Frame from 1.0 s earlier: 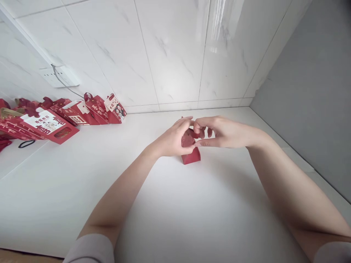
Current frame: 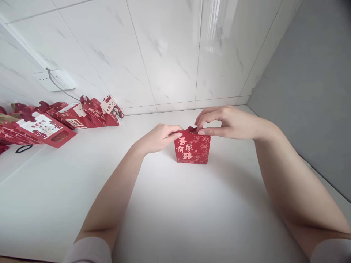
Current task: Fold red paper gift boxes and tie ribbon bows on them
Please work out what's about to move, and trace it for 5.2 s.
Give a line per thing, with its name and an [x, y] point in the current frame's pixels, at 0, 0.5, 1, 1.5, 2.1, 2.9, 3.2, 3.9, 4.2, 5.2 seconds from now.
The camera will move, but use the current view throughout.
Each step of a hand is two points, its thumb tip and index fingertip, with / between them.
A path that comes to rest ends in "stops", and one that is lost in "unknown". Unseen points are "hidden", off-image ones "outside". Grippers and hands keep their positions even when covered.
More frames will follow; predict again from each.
red triangular gift box with gold characters and loop handle: [192, 147] [190, 149] [189, 150] [189, 150] [189, 149] [190, 148] [189, 149] [179, 142] [168, 148] [161, 154]
left hand: [182, 134]/[186, 139] [180, 134]/[183, 139] [180, 134]/[183, 139] [183, 138]/[184, 138] [187, 136]/[187, 136] [193, 141]/[192, 140] [193, 140]/[185, 144] [175, 131]/[176, 127] [158, 132]/[158, 136] [163, 154]/[153, 130]
right hand: [202, 134]/[199, 134] [209, 140]/[207, 136] [206, 140]/[207, 137] [194, 129]/[195, 127] [194, 137]/[196, 138] [189, 127]/[189, 126] [189, 123]/[186, 125] [184, 133]/[184, 139] [185, 163]/[186, 164] [176, 157]/[176, 161]

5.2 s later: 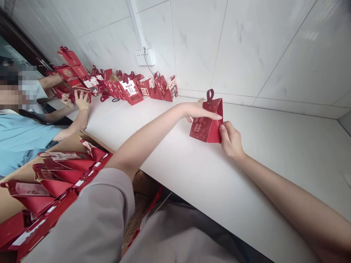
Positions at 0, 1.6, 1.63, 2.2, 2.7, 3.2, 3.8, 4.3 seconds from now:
right hand: [221, 126]/[218, 132] [208, 140]/[208, 140] [208, 140]/[208, 140] [206, 138]/[205, 139] [205, 137]/[203, 139] [204, 134]/[202, 137] [204, 133]/[202, 137] [205, 130]/[202, 133]

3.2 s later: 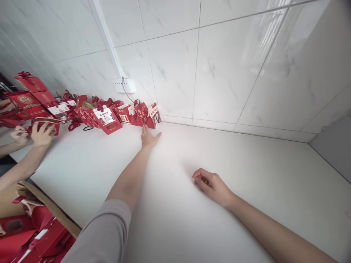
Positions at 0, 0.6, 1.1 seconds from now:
red and white gift box with cartoon couple: [154, 115] [154, 115] [163, 119]
left hand: [161, 133]/[146, 125] [158, 124]/[145, 119] [163, 128]/[158, 126]

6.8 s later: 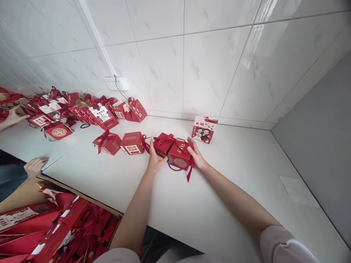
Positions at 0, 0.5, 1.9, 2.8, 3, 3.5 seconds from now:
red hexagonal box with bright bow and gold emblem: [180, 155] hidden [192, 172] [191, 178] stops
red hexagonal box with dark bow and gold lettering: [153, 143] [171, 145] stops
red hexagonal box with ribbon bow and white label: [133, 143] [133, 142] [146, 141] stops

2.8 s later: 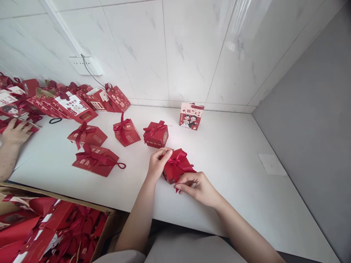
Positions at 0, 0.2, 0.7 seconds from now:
left hand: [170, 151]/[167, 161] [171, 154]/[164, 162] [177, 162]/[175, 162]
right hand: [177, 188]/[177, 191] [179, 196]/[178, 198] [192, 155]/[187, 155]

